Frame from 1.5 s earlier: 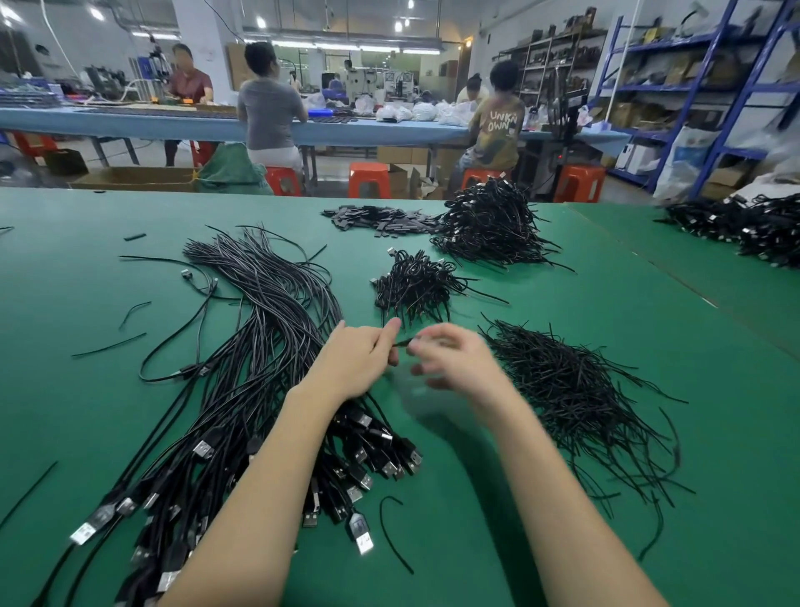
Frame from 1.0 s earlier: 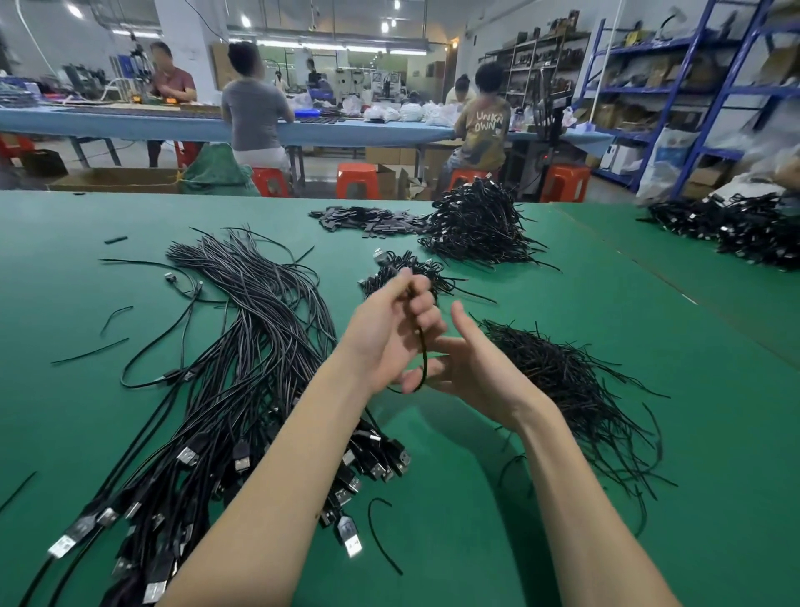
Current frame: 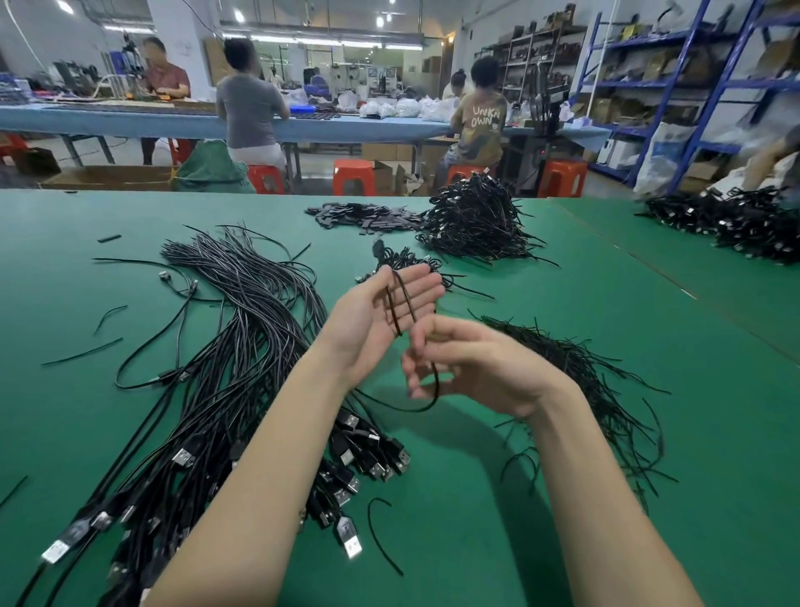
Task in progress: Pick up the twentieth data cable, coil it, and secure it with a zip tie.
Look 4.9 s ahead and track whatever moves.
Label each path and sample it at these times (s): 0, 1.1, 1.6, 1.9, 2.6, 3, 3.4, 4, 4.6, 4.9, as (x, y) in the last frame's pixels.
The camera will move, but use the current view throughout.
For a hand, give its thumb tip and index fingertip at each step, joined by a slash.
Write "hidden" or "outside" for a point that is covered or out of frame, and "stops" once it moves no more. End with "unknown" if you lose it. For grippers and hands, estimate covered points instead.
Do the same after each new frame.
black USB data cable: (402, 307) (381, 331) (399, 319) (403, 331) (428, 303) (454, 314) (433, 317) (414, 313) (422, 312) (422, 314)
black twist tie: hidden hidden hidden hidden hidden hidden (464, 337) (470, 359) (426, 317) (427, 317)
left hand: (389, 269)/(431, 276) (398, 297)/(436, 325) (396, 286)/(430, 309) (387, 278)/(388, 297) (434, 313)/(455, 310) (437, 329)/(446, 327) (421, 318)/(417, 326) (405, 313)/(401, 319) (416, 317)/(412, 323) (419, 307)/(415, 323)
right hand: (417, 358)/(418, 352) (433, 337)/(440, 350) (401, 339)/(406, 333) (419, 328)/(416, 331) (445, 304)/(442, 298) (436, 303)/(437, 302) (465, 331)/(470, 339) (463, 342)/(464, 354) (427, 320)/(432, 315) (430, 321)/(433, 319)

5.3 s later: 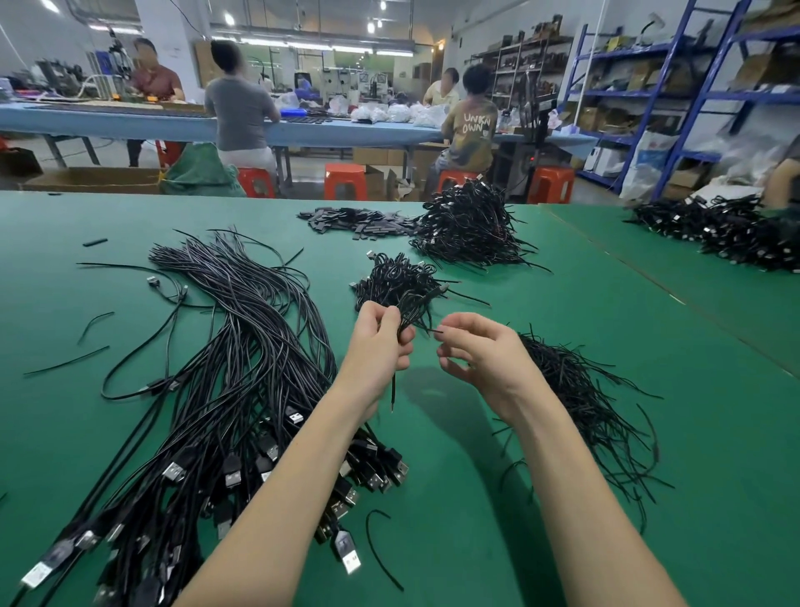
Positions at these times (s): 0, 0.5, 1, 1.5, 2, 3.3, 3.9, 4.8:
black USB data cable: (406, 318) (405, 318) (463, 381) (425, 344) (423, 326) (404, 336) (401, 336) (391, 341)
black twist tie: (425, 329) (424, 330) (458, 368) (427, 333) (432, 324) (420, 317) (417, 313) (412, 329)
left hand: (395, 308)/(392, 323) (396, 307)/(393, 323) (458, 367)/(445, 377) (423, 336)/(423, 339) (431, 328)/(431, 329) (418, 316)/(408, 309) (415, 314)/(405, 310) (410, 322)/(395, 323)
right hand: (433, 335)/(439, 329) (436, 334)/(435, 329) (463, 359)/(464, 332) (434, 338)/(440, 322) (435, 322)/(437, 323) (423, 329)/(424, 313) (420, 316)/(430, 304) (416, 341)/(419, 325)

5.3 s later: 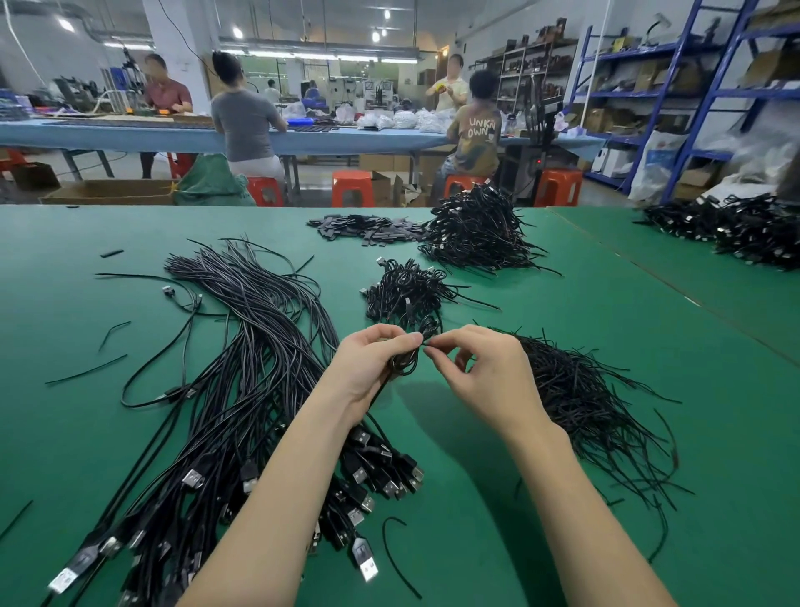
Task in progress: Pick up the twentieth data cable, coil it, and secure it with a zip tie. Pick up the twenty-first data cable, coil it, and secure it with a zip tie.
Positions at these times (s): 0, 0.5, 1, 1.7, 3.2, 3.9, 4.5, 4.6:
black USB data cable: (404, 358) (401, 354) (403, 358) (412, 304) hidden hidden hidden hidden
black USB data cable: hidden hidden hidden hidden (380, 425) (440, 343) (435, 371) (446, 379)
left hand: (423, 340)/(409, 340) (416, 333)/(403, 333) (421, 338)/(406, 340) (415, 317)/(407, 299) (391, 356)/(400, 377) (438, 354)/(423, 389) (377, 300)/(388, 305) (359, 289)/(379, 301)
right hand: (428, 350)/(428, 346) (433, 344)/(428, 338) (433, 346)/(435, 351) (427, 355)/(416, 385) (386, 421)/(400, 437) (455, 315)/(447, 311) (431, 354)/(411, 353) (446, 367)/(419, 361)

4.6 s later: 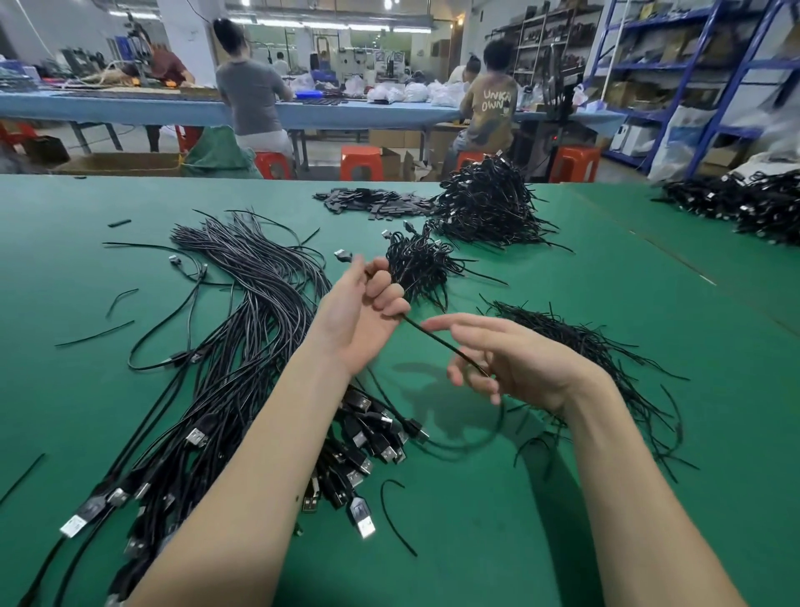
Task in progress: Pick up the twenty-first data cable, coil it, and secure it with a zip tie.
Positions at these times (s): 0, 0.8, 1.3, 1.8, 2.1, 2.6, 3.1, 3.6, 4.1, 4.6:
black USB data cable: (448, 347) (427, 346) (394, 301) (445, 339) (399, 291) (392, 281) (381, 300) (398, 303) (410, 318) (417, 319)
left hand: (362, 256)/(381, 268) (430, 269)/(458, 305) (377, 263)/(423, 264) (435, 318)/(447, 363) (379, 259)/(425, 266) (372, 252)/(416, 244) (377, 255)/(395, 260) (385, 274)/(425, 278) (390, 266)/(396, 284) (404, 269)/(405, 293)
right hand: (447, 334)/(421, 329) (488, 336)/(478, 316) (429, 346)/(429, 334) (446, 294)/(442, 298) (418, 330)/(420, 338) (408, 390)/(411, 424) (476, 321)/(479, 304) (428, 350)/(407, 354) (418, 334)/(420, 319) (426, 314)/(412, 315)

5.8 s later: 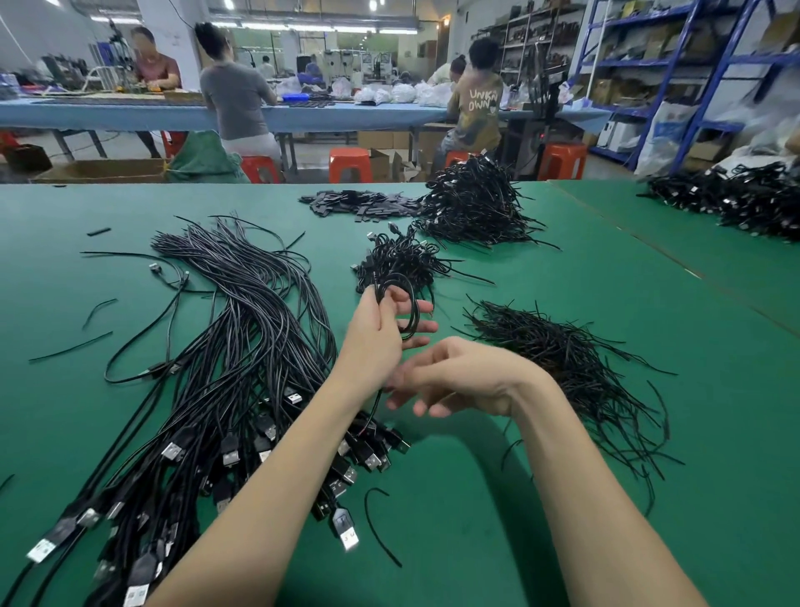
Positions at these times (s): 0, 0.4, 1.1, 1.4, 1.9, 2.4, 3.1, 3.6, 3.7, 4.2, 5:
black USB data cable: (400, 308) (397, 310) (418, 326) (420, 326) (439, 322) (407, 331) (415, 321) (417, 324) (416, 325) (434, 354) (420, 318)
black twist tie: hidden hidden hidden hidden hidden (497, 408) (431, 297) (416, 321) (415, 321) (444, 356) (421, 307)
left hand: (384, 293)/(401, 301) (388, 302)/(404, 306) (414, 329)/(443, 323) (411, 328)/(434, 334) (428, 314)/(427, 321) (403, 324)/(400, 318) (405, 329)/(402, 324) (407, 303)/(401, 319) (405, 304)/(400, 321) (433, 343)/(421, 352) (418, 318)/(421, 315)
right hand: (392, 382)/(388, 389) (410, 315)/(424, 319) (424, 305)/(425, 305) (424, 304)/(424, 300) (445, 295)/(446, 308) (500, 414)/(496, 404) (443, 300)/(444, 289) (425, 325)/(416, 322) (420, 325)/(415, 322) (446, 362)/(439, 356) (427, 309)/(423, 310)

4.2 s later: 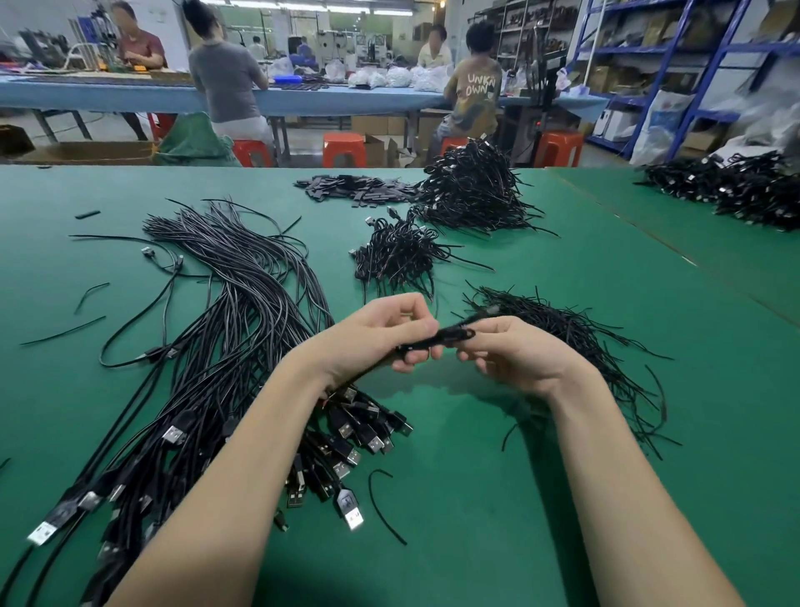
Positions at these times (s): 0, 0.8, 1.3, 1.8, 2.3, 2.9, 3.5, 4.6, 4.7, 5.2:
black USB data cable: (438, 338) (422, 302) (418, 312) (406, 301) (405, 291) (405, 289) (404, 292) (394, 299) (395, 300) (425, 291)
black twist tie: (448, 340) (423, 291) (431, 304) (417, 286) (422, 282) (419, 284) (416, 294) (409, 294) (410, 295) (425, 297)
left hand: (436, 327)/(424, 336) (420, 303)/(424, 299) (429, 314)/(431, 303) (415, 286)/(410, 280) (413, 277)/(406, 269) (418, 273)/(406, 261) (415, 281)/(404, 267) (404, 287)/(396, 275) (408, 289)/(399, 279) (420, 309)/(424, 284)
right hand: (449, 346)/(442, 340) (430, 294)/(426, 294) (435, 302)/(439, 311) (419, 286)/(419, 291) (429, 297)/(425, 270) (415, 289)/(419, 291) (412, 292)/(416, 298) (410, 304)/(411, 290) (414, 305)/(411, 294) (431, 298)/(425, 307)

